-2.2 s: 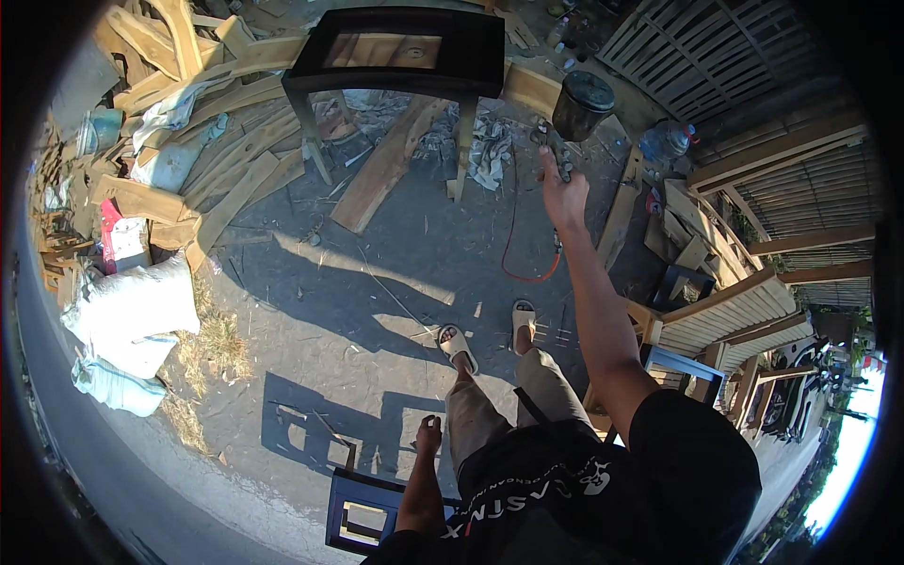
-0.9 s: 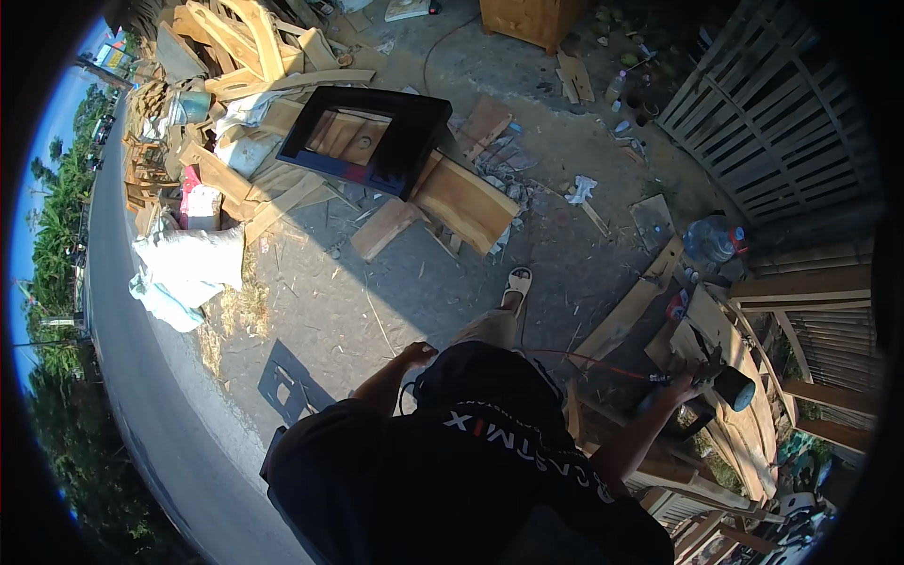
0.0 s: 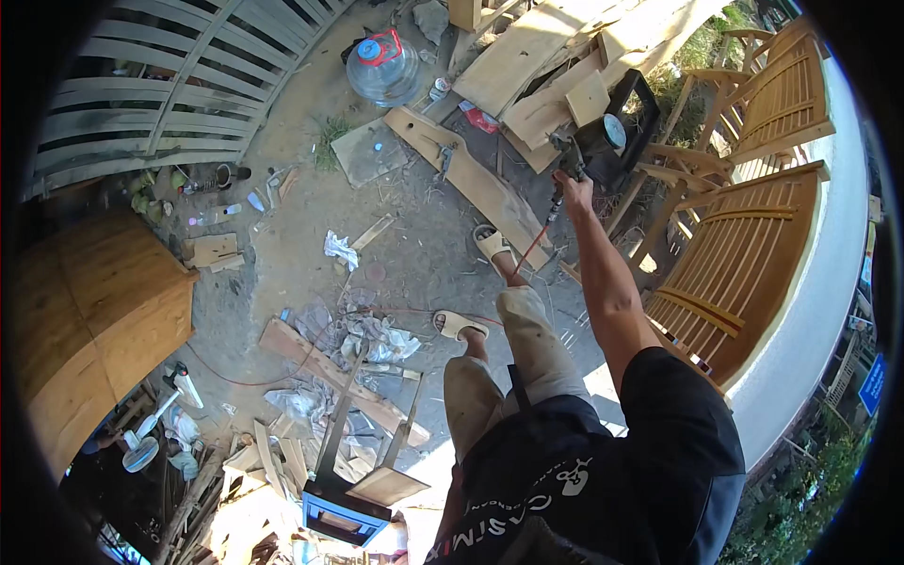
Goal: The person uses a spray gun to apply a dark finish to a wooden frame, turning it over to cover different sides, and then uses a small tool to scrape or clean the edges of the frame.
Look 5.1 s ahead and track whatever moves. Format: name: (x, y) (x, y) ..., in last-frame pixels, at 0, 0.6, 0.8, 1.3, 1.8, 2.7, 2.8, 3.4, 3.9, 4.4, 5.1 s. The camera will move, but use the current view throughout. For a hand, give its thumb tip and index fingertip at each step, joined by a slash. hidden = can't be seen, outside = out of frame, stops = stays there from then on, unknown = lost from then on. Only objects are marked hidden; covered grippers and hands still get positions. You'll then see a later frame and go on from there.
spray gun with red hose: (583, 147) (530, 103) (532, 107) (533, 110) (533, 112) (539, 120) hidden hidden hidden hidden hidden
left hand: (439, 420)/(437, 415) (452, 411)/(445, 416) (453, 410)/(446, 416) (452, 407)/(443, 414) (453, 407)/(443, 415) (439, 362)/(433, 357) (435, 357)/(430, 352) (296, 466)/(299, 444) (441, 521)/(426, 501) (423, 513)/(433, 495) (404, 529)/(403, 500)
right hand: (556, 172)/(557, 171) (511, 121)/(512, 125) (514, 124)/(516, 128) (514, 125)/(516, 130) (514, 123)/(517, 129) (542, 239)/(551, 233) (534, 220)/(540, 222) (332, 194)/(335, 188) (241, 389)/(246, 378) (270, 498)/(274, 485) (295, 500)/(312, 484)

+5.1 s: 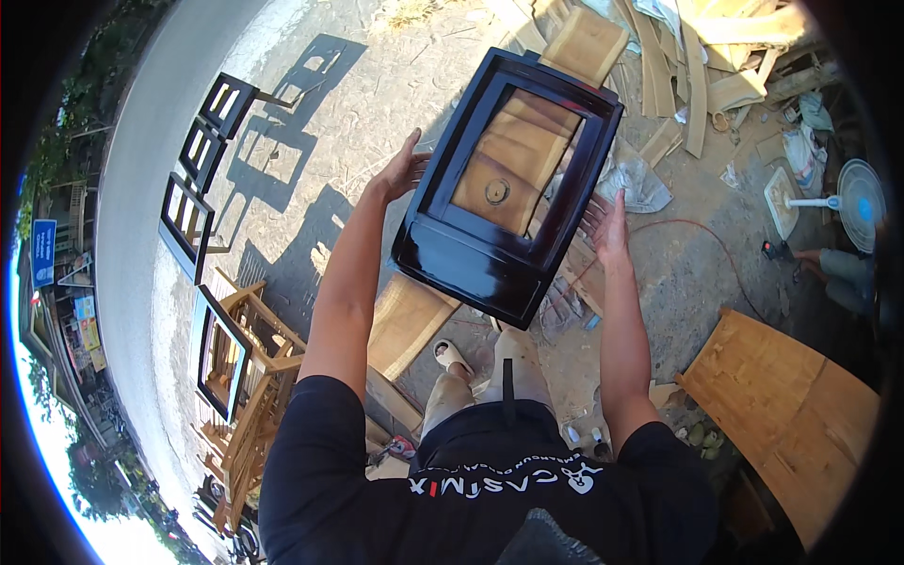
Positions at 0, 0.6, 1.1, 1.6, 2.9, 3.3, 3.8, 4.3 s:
glossy dark wooden frame: (508, 186) (506, 188) (498, 189) (489, 188) (227, 268) (210, 234) (183, 143) (194, 57)
left hand: (417, 131)/(434, 159) (434, 129)/(456, 158) (427, 131)/(449, 155) (414, 133)/(441, 153) (185, 270)/(221, 254) (172, 248)/(206, 234) (151, 171)/(180, 160) (161, 82)/(189, 73)
right hand: (622, 189)/(588, 193) (620, 179)/(592, 186) (623, 187)/(587, 192) (617, 183)/(580, 183) (269, 183)/(279, 205) (232, 142)/(253, 165) (211, 57)/(226, 82) outside/(235, 10)

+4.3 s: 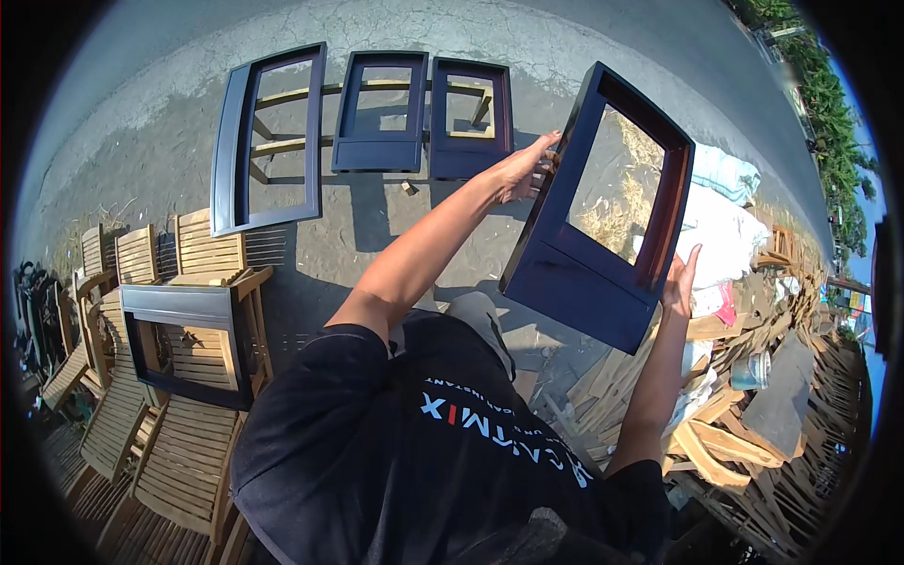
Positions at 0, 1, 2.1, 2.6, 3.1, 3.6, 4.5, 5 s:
glossy dark wooden frame: (602, 208) (627, 29) outside outside (141, 43) (82, 147) (68, 282) (78, 303)
left hand: (560, 130)/(561, 160) (567, 3)/(567, 25) outside outside (118, 75)/(133, 72) (67, 190)/(80, 177) (71, 321)/(89, 320) (85, 343)/(102, 345)
right hand: (699, 245)/(658, 237) (673, 36)/(650, 45) outside outside (136, 17)/(145, 33) (77, 123)/(90, 133) (67, 246)/(76, 254) (73, 272)/(82, 280)

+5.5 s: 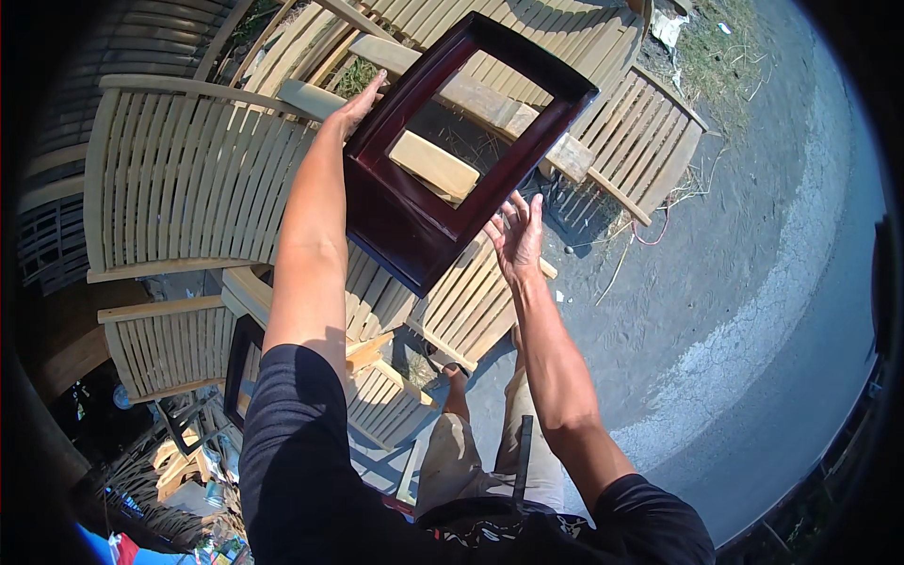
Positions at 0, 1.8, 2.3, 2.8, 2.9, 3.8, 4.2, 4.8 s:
glossy dark wooden frame: (463, 148) (443, 123) stops
left hand: (384, 75)/(374, 90) (431, 409)/(438, 414) unknown
right hand: (542, 195)/(506, 189) (601, 347)/(607, 357) (547, 343)/(556, 337) (451, 427)/(458, 418) (429, 445)/(433, 434) (432, 527)/(434, 522) (468, 545)/(471, 540) (401, 555)/(401, 550)

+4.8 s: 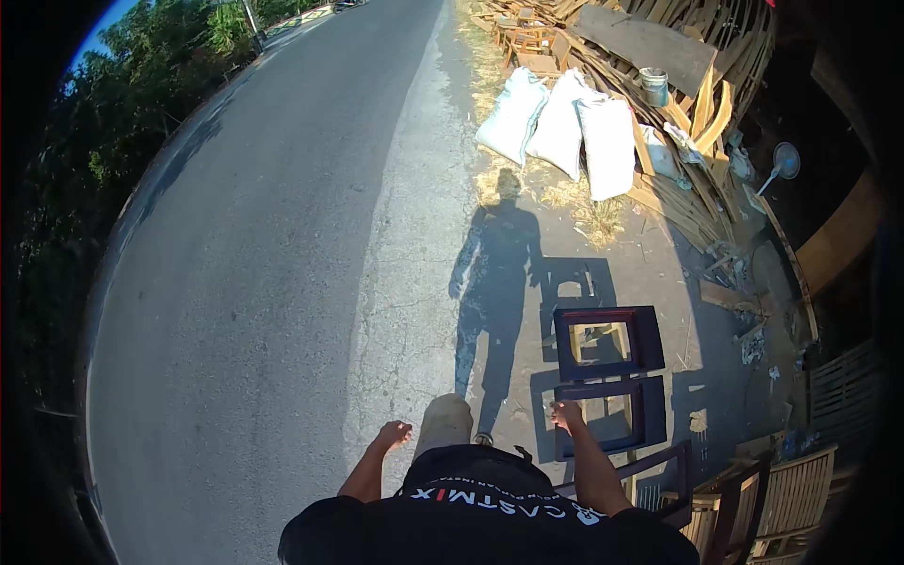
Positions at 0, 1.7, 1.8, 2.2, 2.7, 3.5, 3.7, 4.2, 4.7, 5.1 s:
right hand: (551, 403)/(553, 408) (641, 321)/(634, 321) (645, 320)/(634, 321) (707, 357)/(699, 360) (783, 402)/(776, 406) (800, 436)/(794, 438) (798, 435)/(792, 438) (790, 463)/(784, 462) (771, 508)/(760, 515) (756, 518)/(750, 521)

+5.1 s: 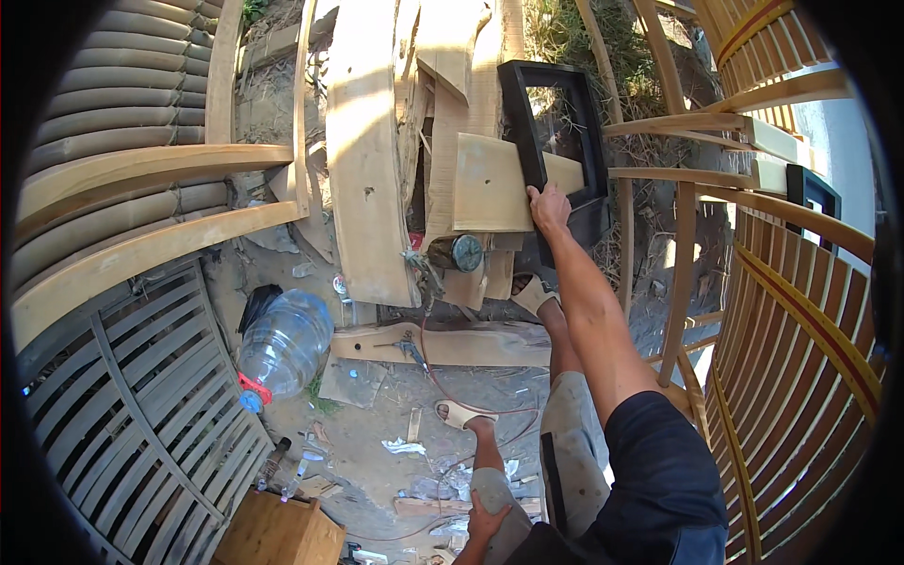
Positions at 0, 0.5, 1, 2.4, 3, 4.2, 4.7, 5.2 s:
matte black wooden frame: (557, 147) (603, 199) outside outside outside outside stops
left hand: (513, 507)/(471, 491) (479, 492)/(467, 479) outside outside outside outside outside outside
right hand: (527, 186)/(549, 188) (622, 231)/(626, 250) outside outside outside outside outside outside

